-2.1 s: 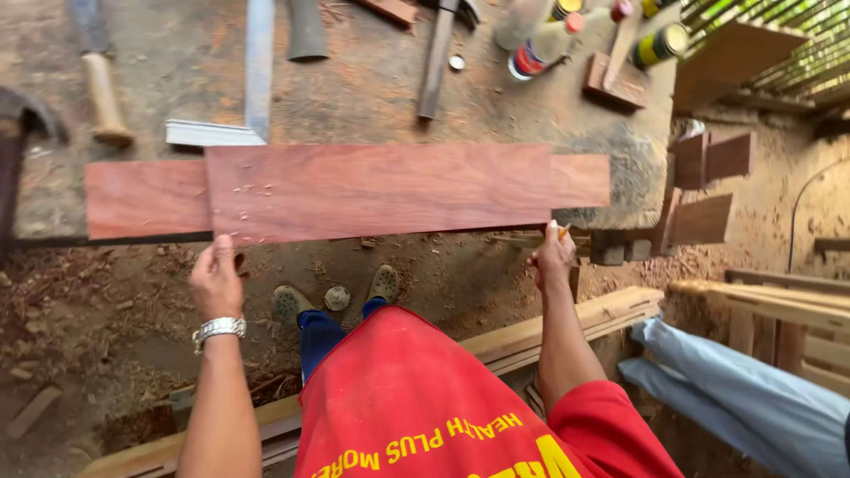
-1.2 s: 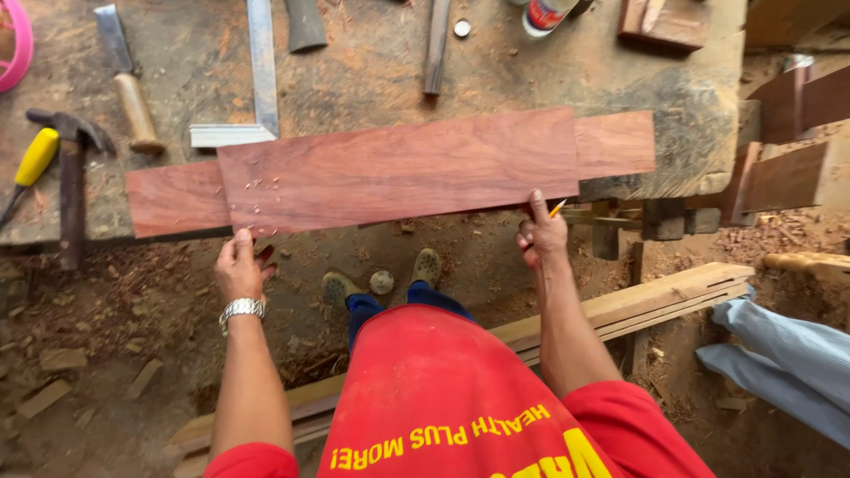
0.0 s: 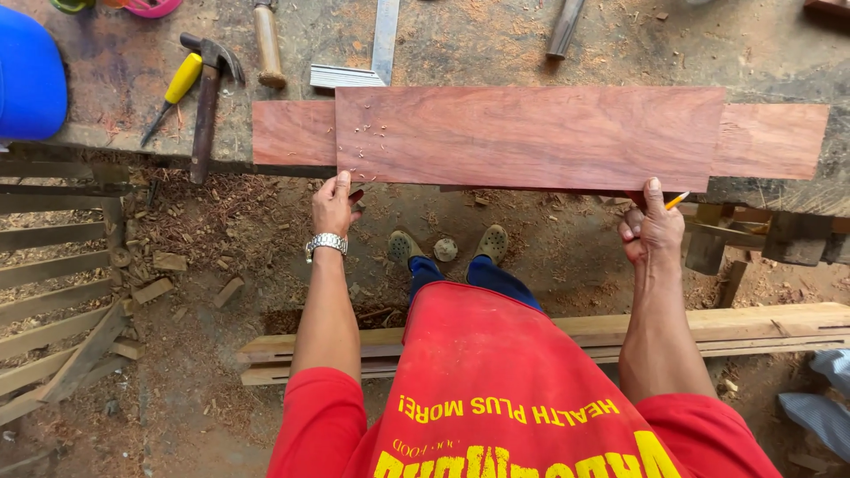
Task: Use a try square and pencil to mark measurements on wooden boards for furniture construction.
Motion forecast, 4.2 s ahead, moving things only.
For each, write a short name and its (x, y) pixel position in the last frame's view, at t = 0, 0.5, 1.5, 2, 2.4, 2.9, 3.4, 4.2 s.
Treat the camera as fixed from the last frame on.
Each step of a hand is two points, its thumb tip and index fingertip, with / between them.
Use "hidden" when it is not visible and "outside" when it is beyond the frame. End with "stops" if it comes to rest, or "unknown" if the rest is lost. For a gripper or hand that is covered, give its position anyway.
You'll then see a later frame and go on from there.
metal try square: (382, 56) (382, 56) outside outside outside (648, 39) (626, 61) (652, 31)
orange pencil: (675, 202) (669, 207) (558, 297) (557, 288) (631, 224) (643, 202) (654, 197) (652, 229)
reddish wooden board with tenons: (525, 138) (522, 139) (546, 121) stops
left hand: (346, 172)/(351, 178) (348, 166)/(346, 168) (359, 70)/(368, 43) (242, 41)/(248, 34) outside (570, 61)/(588, 51) (538, 89)/(565, 69) (573, 58)/(590, 52)
right hand: (655, 179)/(654, 195) (654, 182)/(648, 197) (548, 281)/(544, 290) (548, 270)/(544, 277) (623, 211)/(633, 198) (622, 197)/(631, 184) (629, 195)/(646, 180) (642, 219)/(655, 199)

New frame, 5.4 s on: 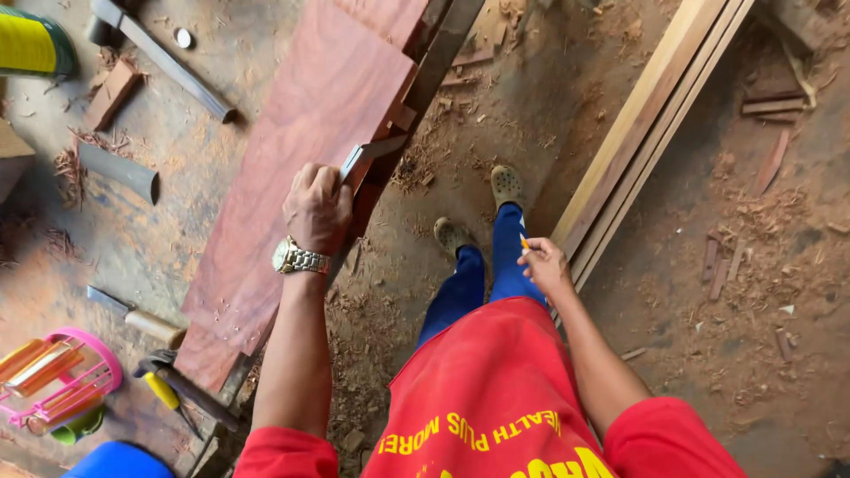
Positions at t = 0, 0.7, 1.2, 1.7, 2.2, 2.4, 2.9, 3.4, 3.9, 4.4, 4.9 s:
metal try square: (365, 151) (378, 135) (377, 135) (379, 145) (380, 148) (381, 149) (377, 151) (374, 152) stops
orange pencil: (525, 246) (501, 250) (510, 250) (511, 247) (507, 242) (492, 225) (414, 163) (406, 157) stops
left hand: (344, 183)/(338, 183) (357, 160)/(353, 159) (355, 163)/(350, 157) (352, 174)/(352, 167) (358, 178)/(355, 169) (358, 180)/(354, 171) (354, 186)/(350, 173) (355, 187)/(350, 174) (358, 186)/(351, 176) stops
right hand: (526, 252)/(523, 247) (499, 256)/(496, 248) (509, 254)/(505, 249) (510, 253)/(507, 247) (509, 250)/(512, 243) (497, 234)/(496, 230) (423, 171)/(422, 172) (412, 159)/(412, 167) stops

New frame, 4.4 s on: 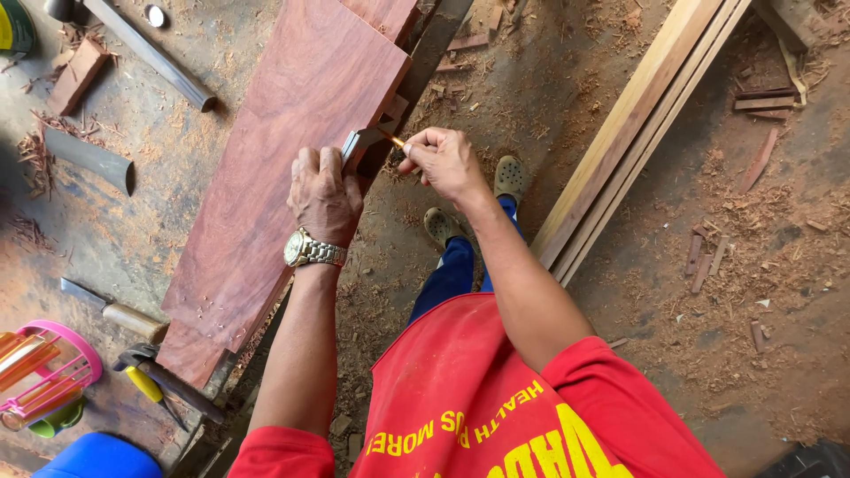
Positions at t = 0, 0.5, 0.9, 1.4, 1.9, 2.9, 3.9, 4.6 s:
metal try square: (363, 138) (364, 139) (363, 145) (157, 232) (317, 151) (318, 109) stops
orange pencil: (397, 142) (397, 139) (412, 154) (442, 182) (466, 205) (421, 164) stops
left hand: (345, 173)/(339, 163) (346, 176)/(341, 166) (346, 178)/(339, 171) (187, 334)/(182, 328) (372, 231)/(361, 189) (390, 205)/(379, 158) stops
right hand: (406, 144)/(403, 150) (406, 140)/(406, 150) (432, 163)/(424, 164) (543, 185)/(538, 186) (459, 183)/(457, 187) (395, 166)/(395, 165) stops

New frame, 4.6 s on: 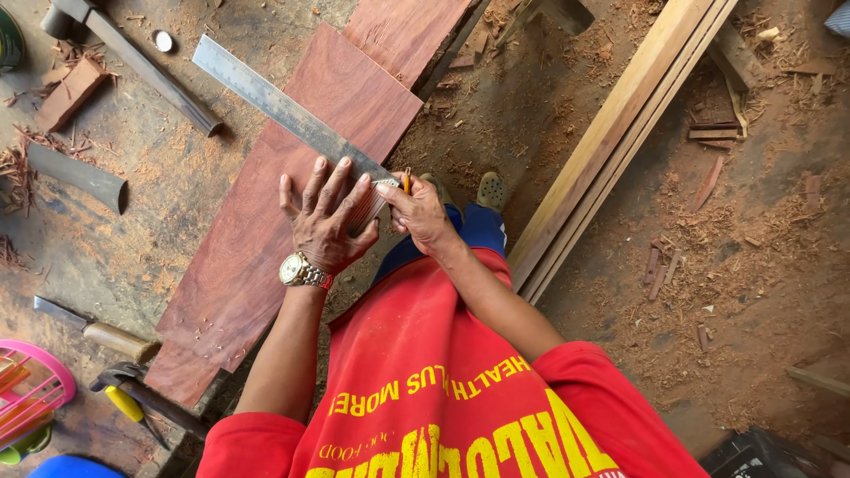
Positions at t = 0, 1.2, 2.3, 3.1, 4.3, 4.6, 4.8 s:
metal try square: (305, 129) (317, 134) (573, 72) (561, 126) (332, 148) stops
orange pencil: (406, 183) (415, 185) (654, 145) (645, 132) (439, 200) stops
left hand: (376, 222)/(369, 178) (327, 190)/(295, 159) (393, 188)/(318, 122) (308, 300)/(291, 296) (271, 146)/(244, 117) (276, 162)/(258, 131) (277, 158)/(271, 132)
right hand: (383, 187)/(380, 186) (386, 188)/(388, 187) (629, 137)/(625, 140) (607, 136)/(619, 139) (418, 207)/(422, 194) stops

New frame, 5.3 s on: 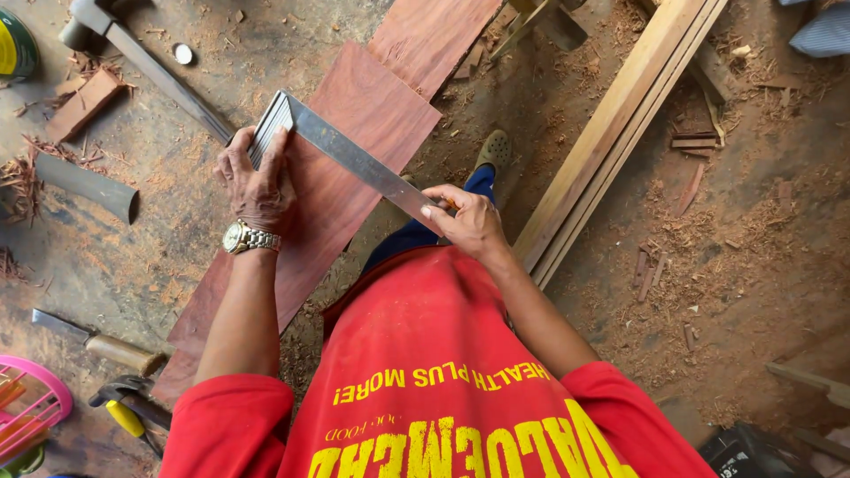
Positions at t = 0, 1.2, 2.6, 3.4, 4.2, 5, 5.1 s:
orange pencil: (444, 204) (446, 206) (445, 204) (334, 136) (307, 128) (323, 145) (338, 153)
left hand: (279, 164)/(285, 134) (279, 165)/(287, 131) (277, 171)/(285, 130) (279, 185)/(277, 145) stops
right hand: (425, 209)/(427, 194) (427, 209)/(429, 197) (426, 206)/(427, 198) (337, 143)/(324, 127) (318, 135)/(304, 119) (336, 150)/(323, 140) (350, 159)/(339, 148)

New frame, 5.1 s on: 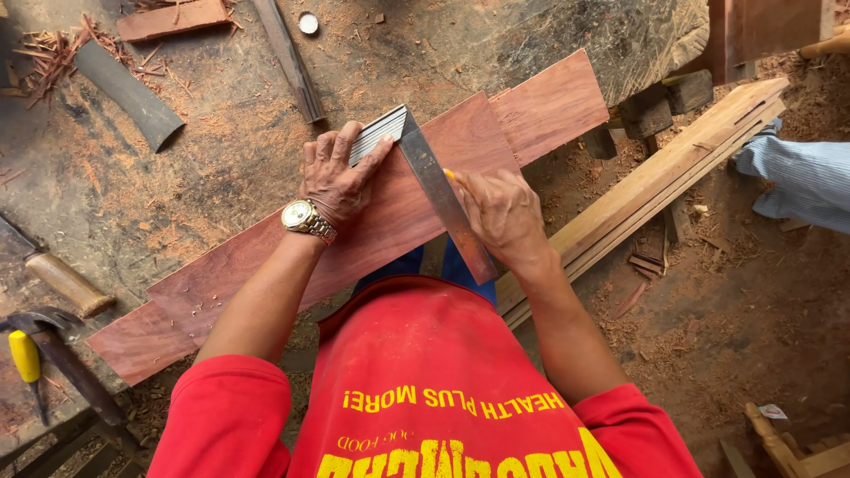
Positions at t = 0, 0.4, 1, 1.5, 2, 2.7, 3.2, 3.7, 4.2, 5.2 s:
metal try square: (428, 175) (431, 174) (427, 176) (430, 172) (428, 176) (513, 268) (566, 230) (637, 111) (610, 63) (662, 78)
orange pencil: (453, 177) (488, 229) (432, 138) (467, 203) (529, 261) hidden hidden hidden hidden hidden
reddish wooden board with tenons: (349, 220) (349, 220) (349, 220) (349, 220) (349, 220) (349, 220) (349, 220) (356, 205) (377, 195) (336, 240)
left hand: (365, 168)/(389, 139) (365, 166)/(390, 137) (365, 166)/(387, 138) (366, 165)/(390, 137) (373, 175)/(384, 139) (479, 324)/(458, 314) unknown
right hand: (461, 188)/(457, 173) (497, 228)/(495, 223) (439, 143)/(435, 132) (480, 212)/(477, 209) (539, 257)/(533, 255) (521, 279)/(503, 278) (587, 209)/(574, 214) (602, 106)/(616, 114) (593, 48)/(618, 54) (651, 54)/(648, 56)

